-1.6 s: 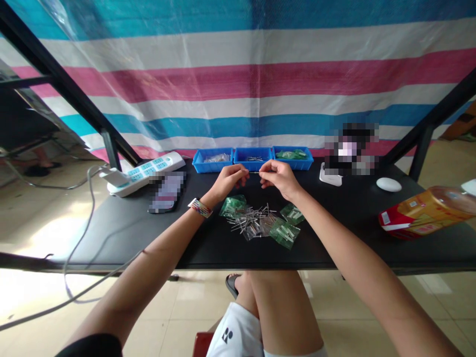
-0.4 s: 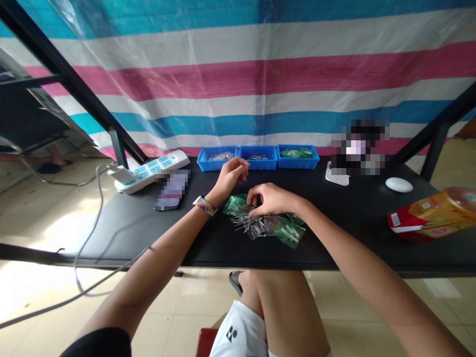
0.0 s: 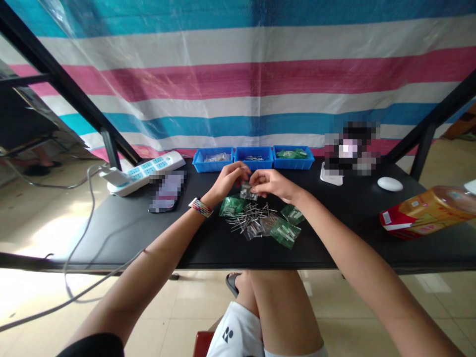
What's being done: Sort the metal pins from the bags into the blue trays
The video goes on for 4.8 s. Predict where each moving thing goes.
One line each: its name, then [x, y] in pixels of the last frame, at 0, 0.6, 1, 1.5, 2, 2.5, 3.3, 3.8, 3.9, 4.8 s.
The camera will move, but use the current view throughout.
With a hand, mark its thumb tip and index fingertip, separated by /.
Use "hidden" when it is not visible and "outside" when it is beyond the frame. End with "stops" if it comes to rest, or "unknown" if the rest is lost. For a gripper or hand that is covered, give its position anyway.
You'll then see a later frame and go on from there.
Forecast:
small clear plastic bag: [248, 192] [253, 173] [243, 167] hidden hidden hidden hidden hidden hidden hidden
small green plastic bag: [231, 207] [231, 207] [231, 207] [231, 206] [256, 178] [253, 169] [304, 135] [291, 153] stops
left hand: [249, 169]/[248, 176] [250, 166]/[241, 186] [243, 162]/[243, 166] [223, 151]/[220, 143] [251, 170]/[249, 176] [244, 159]/[244, 180] [245, 165]/[248, 167] [247, 169]/[250, 172] [249, 173]/[251, 175] [251, 175]/[252, 181]
right hand: [250, 192]/[252, 185] [253, 170]/[257, 170] [253, 181]/[247, 175] [237, 211]/[231, 198] [258, 170]/[258, 164] [254, 170]/[256, 171] [303, 142]/[299, 132] [287, 160]/[289, 148] [281, 164]/[278, 158] [271, 196]/[269, 196]

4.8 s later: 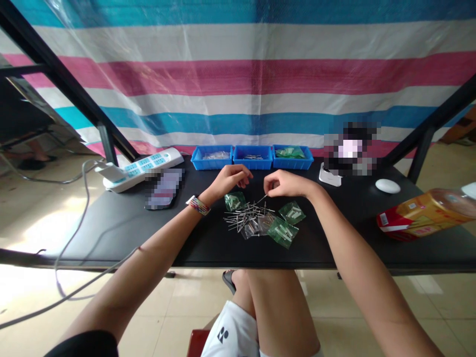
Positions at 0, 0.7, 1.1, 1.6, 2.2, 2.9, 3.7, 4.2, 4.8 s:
thin metal pin: [262, 199] [255, 171] [253, 170] [257, 160] hidden hidden hidden hidden hidden
thin metal pin: hidden hidden hidden hidden [265, 207] [256, 173] [254, 170] [257, 172] hidden
left hand: [250, 174]/[251, 179] [256, 174]/[248, 174] [251, 166]/[245, 176] [248, 167]/[246, 165] [247, 169]/[247, 167] [254, 168]/[249, 182] [252, 168]/[249, 176] [254, 172]/[249, 172] [244, 166]/[244, 165]
right hand: [270, 195]/[268, 195] [257, 171]/[261, 171] [255, 171]/[261, 170] [261, 162]/[264, 160] [271, 204]/[263, 203] [260, 177]/[262, 174] [258, 171]/[263, 170] [259, 173]/[265, 171] [259, 180]/[255, 180]

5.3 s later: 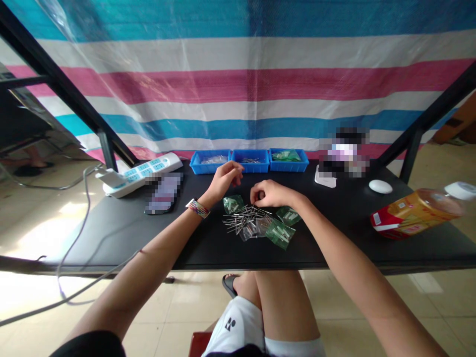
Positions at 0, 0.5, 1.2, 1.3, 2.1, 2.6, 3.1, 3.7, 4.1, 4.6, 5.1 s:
small green plastic bag: [233, 203] [233, 203] [233, 203] [233, 203] [233, 203] [233, 203] [232, 204] [240, 193] [246, 176] [247, 171] [269, 154]
thin metal pin: [254, 205] [255, 181] [254, 175] [253, 173] [251, 174] [250, 175] hidden hidden hidden hidden hidden
left hand: [243, 171]/[242, 171] [258, 187]/[251, 188] [253, 175]/[246, 175] [251, 173]/[246, 174] [246, 174]/[242, 176] [241, 171]/[238, 177] [236, 169]/[235, 174] [243, 169]/[241, 179] [250, 171]/[238, 176] [249, 171]/[246, 178] [245, 169]/[243, 174]
right hand: [259, 204]/[253, 205] [256, 182]/[257, 178] [255, 172]/[259, 173] [254, 172]/[260, 172] [256, 172]/[259, 173] [255, 175]/[258, 173] [236, 196]/[238, 191] [238, 186]/[245, 184] [245, 177]/[249, 173] [252, 174]/[250, 171] [276, 155]/[275, 153]

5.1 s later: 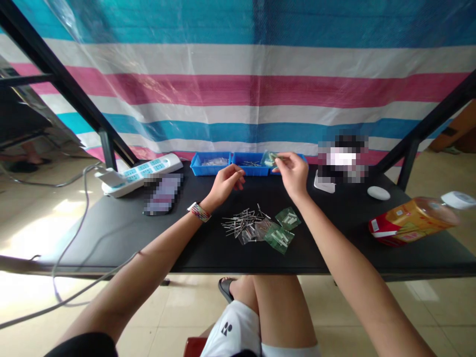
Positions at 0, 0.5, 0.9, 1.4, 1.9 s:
small green plastic bag: [270, 159] [285, 160] stops
small green plastic bag: [288, 218] [288, 218] [285, 217] [253, 177] [253, 177]
left hand: [246, 172]/[244, 177] [246, 176]/[244, 179] [246, 179]/[246, 182] [254, 181]/[247, 178] [252, 176]/[248, 183]
right hand: [277, 159]/[276, 157] [286, 167]/[286, 160] [291, 217]/[291, 210] [256, 179]/[256, 177] [259, 179]/[256, 175]

